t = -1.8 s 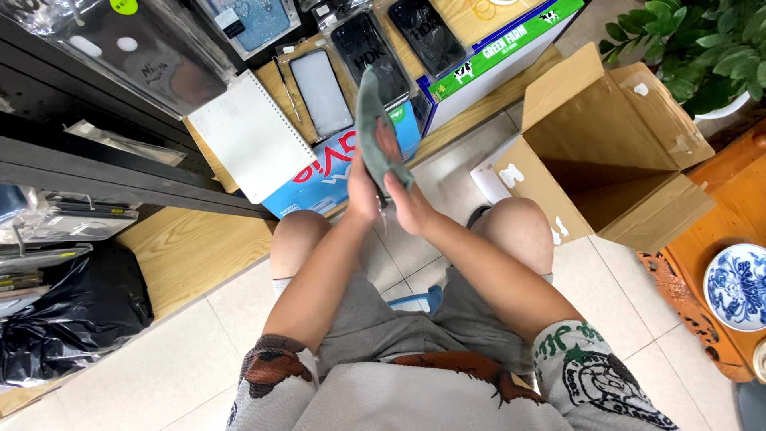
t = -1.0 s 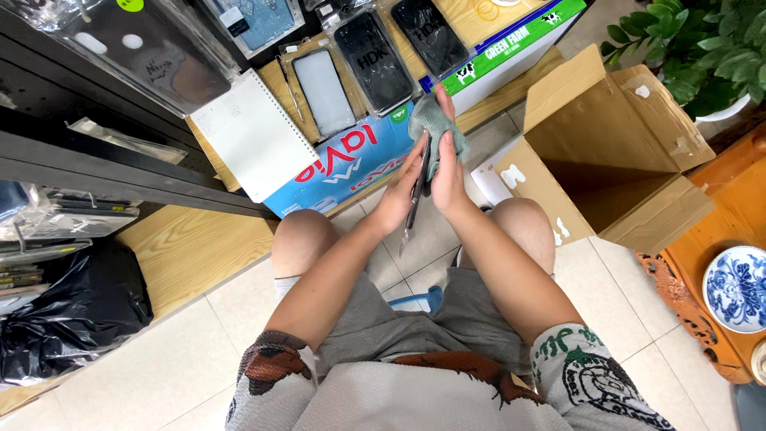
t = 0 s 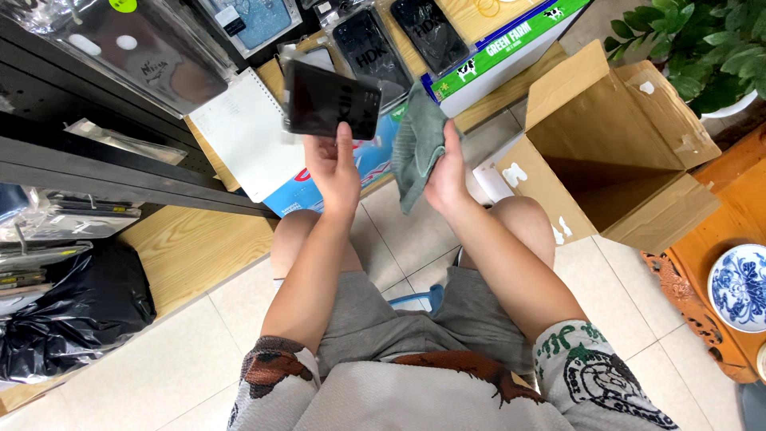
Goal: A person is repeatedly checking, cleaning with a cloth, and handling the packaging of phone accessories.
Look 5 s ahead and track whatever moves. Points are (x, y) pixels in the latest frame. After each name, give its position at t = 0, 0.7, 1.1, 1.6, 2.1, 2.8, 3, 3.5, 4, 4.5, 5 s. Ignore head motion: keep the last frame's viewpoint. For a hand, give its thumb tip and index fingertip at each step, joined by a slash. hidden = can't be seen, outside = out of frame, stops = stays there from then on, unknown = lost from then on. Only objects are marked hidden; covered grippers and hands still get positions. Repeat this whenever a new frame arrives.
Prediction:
gray-green cleaning cloth: (418, 144) (398, 112) (394, 127) (426, 125) (437, 124) (384, 133) (396, 137) (429, 129) (416, 116) (404, 142) (444, 131)
black phone case in clear plastic sleeve: (332, 102) (394, 193) (399, 203) (422, 168) (432, 161) (396, 209) (403, 204) (425, 174) (417, 183) (404, 201) (407, 180)
left hand: (342, 133)/(323, 115) (384, 138)/(392, 113) (384, 143)/(405, 125) (430, 173)/(425, 135) (438, 173)/(440, 133) (374, 142)/(412, 133) (388, 152)/(412, 127) (440, 177)/(433, 134) (413, 158)/(419, 121) (397, 146)/(414, 126) (405, 156)/(397, 121)
right hand: (450, 117)/(421, 114) (406, 164)/(393, 121) (400, 157)/(397, 111) (442, 126)/(435, 86) (458, 119)/(449, 89) (390, 169)/(375, 130) (403, 152)/(387, 114) (443, 123)/(429, 90) (431, 140)/(424, 99) (412, 148)/(393, 109) (472, 109)/(446, 85)

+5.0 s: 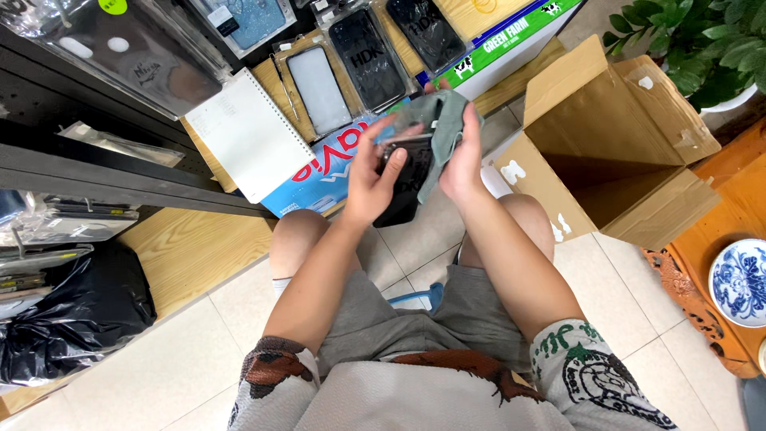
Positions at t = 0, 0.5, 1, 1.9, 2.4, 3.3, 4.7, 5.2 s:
gray-green cleaning cloth: (440, 127) (392, 160) (371, 177) (395, 164) (369, 185) (389, 170) (374, 183) (378, 175)
black phone case in clear plastic sleeve: (403, 177) (371, 141) (363, 130) (364, 127) (364, 126) hidden (366, 127) (368, 134)
left hand: (401, 152)/(392, 117) (366, 135)/(353, 103) (346, 132)/(341, 99) (367, 140)/(365, 103) (351, 131)/(347, 95) (376, 145)/(371, 104) (351, 139)/(349, 101) (332, 145)/(328, 101)
right hand: (468, 104)/(442, 80) (405, 142)/(379, 114) (378, 183)/(360, 142) (398, 156)/(393, 115) (370, 188)/(359, 143) (392, 164)/(382, 122) (376, 181)/(363, 137) (380, 168)/(370, 128)

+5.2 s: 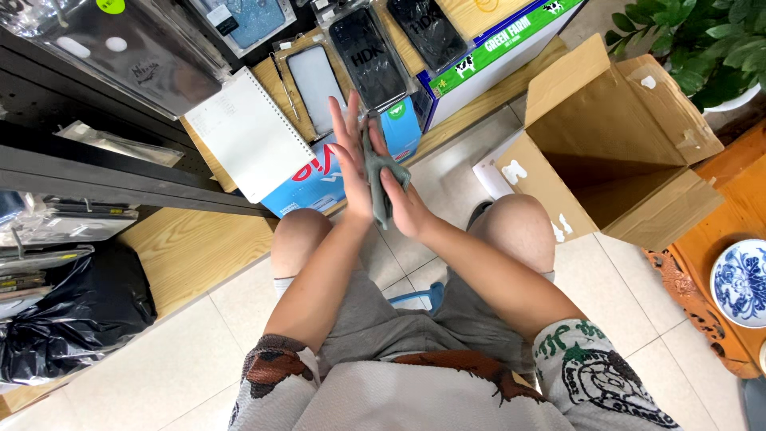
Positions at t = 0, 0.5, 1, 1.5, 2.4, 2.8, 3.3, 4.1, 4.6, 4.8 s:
gray-green cleaning cloth: (378, 175) (399, 163) (393, 161) (399, 153) (391, 163) (408, 145) (386, 158) (396, 169) (397, 159) (420, 148)
black phone case in clear plastic sleeve: (369, 134) (383, 156) (375, 169) (367, 182) (340, 185) (369, 180) (406, 114) hidden hidden hidden
left hand: (332, 145)/(328, 101) (374, 138)/(366, 113) (381, 201)/(381, 151) (366, 181)/(372, 146) (363, 202)/(362, 162) (330, 151)/(395, 118) (346, 139)/(367, 113) (370, 147)/(374, 110) (396, 149)/(410, 129) (407, 150)/(421, 136)
right hand: (381, 168)/(371, 128) (410, 170)/(387, 132) (386, 193)/(365, 146) (398, 153)/(386, 110) (374, 198)/(356, 151) (414, 143)/(403, 98) (369, 212)/(352, 166) (394, 176)/(392, 130) (401, 175)/(393, 126) (424, 146)/(420, 100)

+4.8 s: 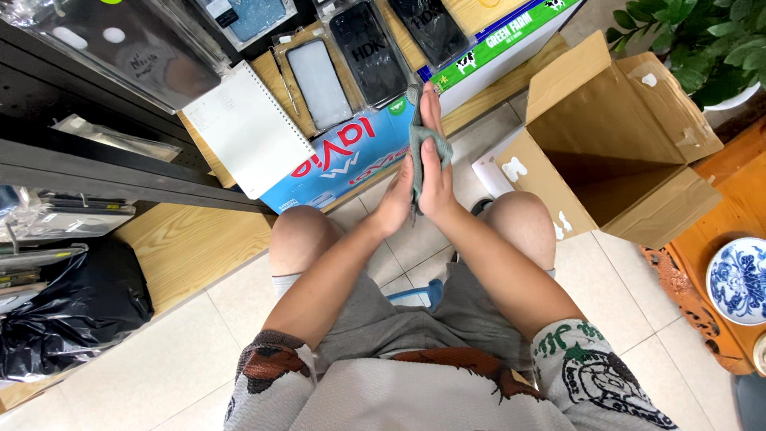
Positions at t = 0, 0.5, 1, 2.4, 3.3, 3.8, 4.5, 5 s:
gray-green cleaning cloth: (423, 144) (387, 151) (428, 135) (427, 129) (431, 128) (395, 138) (411, 135) (432, 119)
black phone case in clear plastic sleeve: hidden hidden (399, 174) (407, 181) (420, 183) hidden hidden (423, 180)
left hand: (409, 146)/(422, 132) (366, 130)/(377, 102) (355, 128)/(373, 92) (409, 167)/(406, 113) (418, 188)/(425, 144) (413, 190)/(419, 154) (418, 186)/(422, 152) (417, 185)/(426, 153)
right hand: (426, 142)/(423, 96) (379, 180)/(373, 133) (403, 139)/(411, 111) (408, 130)/(422, 90) (427, 126)/(426, 86) (389, 164)/(381, 124) (409, 151)/(411, 103) (444, 117)/(446, 77)

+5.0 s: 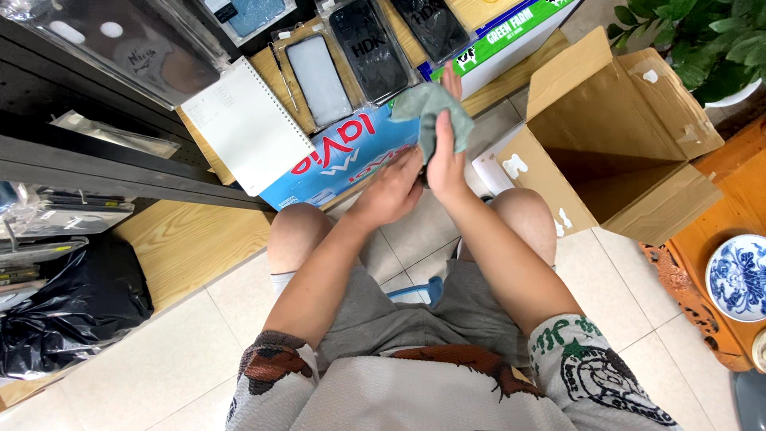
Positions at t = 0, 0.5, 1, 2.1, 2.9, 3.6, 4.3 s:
gray-green cleaning cloth: (433, 115) (428, 134) (430, 137) (392, 155) (425, 122) (385, 146) (408, 120)
black phone case in clear plastic sleeve: (424, 177) (396, 126) (411, 134) (407, 117) (376, 163) (354, 170) (372, 165)
left hand: (417, 182)/(427, 150) (403, 140)/(353, 95) (364, 135)/(389, 100) (391, 144)/(371, 131) (395, 146)/(376, 128) (371, 186)/(354, 150) (362, 162)/(353, 131)
right hand: (445, 113)/(447, 73) (436, 127)/(434, 90) (427, 136)/(424, 91) (374, 203)/(356, 160) (420, 145)/(414, 98) (375, 189)/(357, 147) (401, 158)/(397, 111)

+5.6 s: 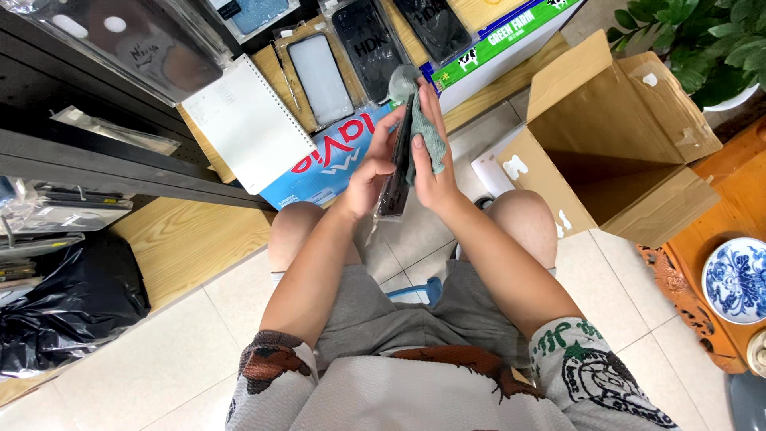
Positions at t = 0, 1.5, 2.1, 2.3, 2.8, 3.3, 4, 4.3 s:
gray-green cleaning cloth: (423, 126) (422, 142) (450, 127) (420, 144) (393, 136) (403, 136) (410, 130) (406, 129)
black phone case in clear plastic sleeve: (396, 165) (396, 142) (397, 141) (389, 139) (376, 143) (388, 152) stops
left hand: (393, 168)/(408, 112) (402, 147)/(408, 123) (382, 122)/(352, 89) (374, 122)/(363, 91) (364, 121)/(370, 89) (382, 135)/(386, 101) (366, 139)/(392, 97) (368, 139)/(388, 100)
right hand: (417, 136)/(422, 91) (417, 145)/(402, 106) (451, 101)/(441, 94) (417, 133)/(407, 113) (390, 154)/(381, 112) (397, 157)/(396, 110) (404, 143)/(404, 96) (396, 157)/(397, 108)

